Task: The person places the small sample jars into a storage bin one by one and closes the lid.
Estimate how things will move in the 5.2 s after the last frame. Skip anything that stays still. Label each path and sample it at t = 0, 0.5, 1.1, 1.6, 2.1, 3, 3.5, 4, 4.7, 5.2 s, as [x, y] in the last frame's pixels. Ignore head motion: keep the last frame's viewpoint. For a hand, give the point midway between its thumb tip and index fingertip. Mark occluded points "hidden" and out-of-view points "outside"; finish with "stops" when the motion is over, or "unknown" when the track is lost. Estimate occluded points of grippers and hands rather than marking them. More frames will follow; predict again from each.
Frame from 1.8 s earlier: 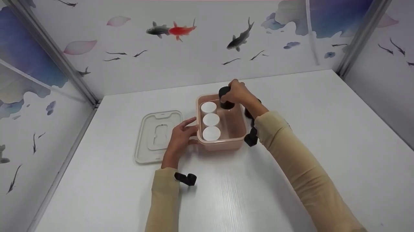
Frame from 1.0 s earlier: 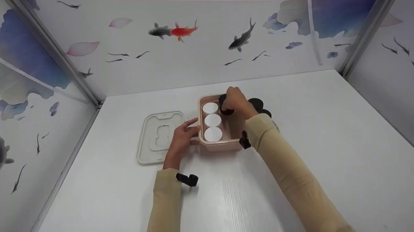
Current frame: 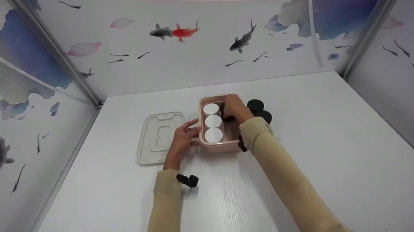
black sample jar: [264, 117] [264, 117] [264, 117] [264, 117] [264, 117] [263, 121] [263, 121] [260, 117] [247, 107] [234, 111]
right hand: [229, 111] [227, 107] [229, 105] [240, 107] [254, 107] [261, 115] [263, 119] [260, 113] [247, 104] [235, 109]

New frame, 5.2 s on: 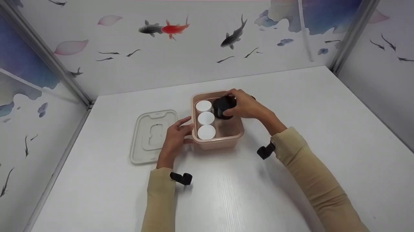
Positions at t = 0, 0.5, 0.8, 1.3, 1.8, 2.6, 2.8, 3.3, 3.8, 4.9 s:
black sample jar: [225, 107] [222, 110] [221, 114] [221, 117] [222, 119] stops
black sample jar: [247, 104] [247, 104] [247, 104] [247, 104] [247, 104] [247, 104] [247, 104] [247, 104] [246, 105] [244, 95]
right hand: [228, 105] [222, 108] [220, 114] [224, 118] [222, 114] [238, 96] [244, 93] [252, 94] [251, 100] [247, 95]

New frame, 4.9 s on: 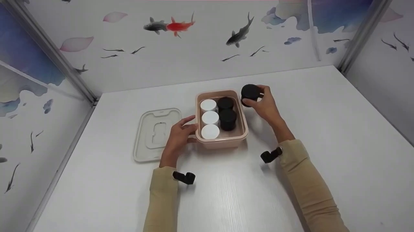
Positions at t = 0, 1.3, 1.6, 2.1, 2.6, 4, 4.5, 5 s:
black sample jar: [250, 95] [226, 111] [228, 118] [229, 126] [228, 128] [232, 131] stops
left hand: [200, 120] [200, 121] [200, 121] [201, 121] [201, 121] [188, 116] [154, 127] [137, 143]
right hand: [253, 94] [224, 110] [226, 116] [230, 126] [230, 130] [208, 113] [190, 120] [180, 144]

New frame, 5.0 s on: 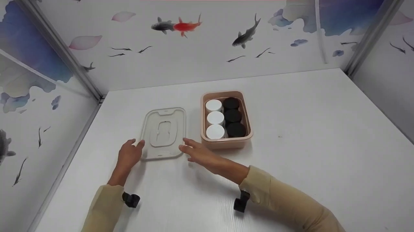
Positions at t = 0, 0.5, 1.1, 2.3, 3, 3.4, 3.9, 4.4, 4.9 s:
white plastic bin lid: [164, 133] [162, 132] [163, 126] [186, 120] [201, 114] [206, 109] [214, 108] [222, 106] [225, 111]
left hand: [142, 141] [142, 144] [143, 131] [188, 125] [188, 121] [187, 121] [197, 118] [203, 112] [207, 113]
right hand: [185, 143] [188, 145] [188, 146] [185, 108] [206, 104] [222, 102] [236, 103] [245, 103] [247, 109]

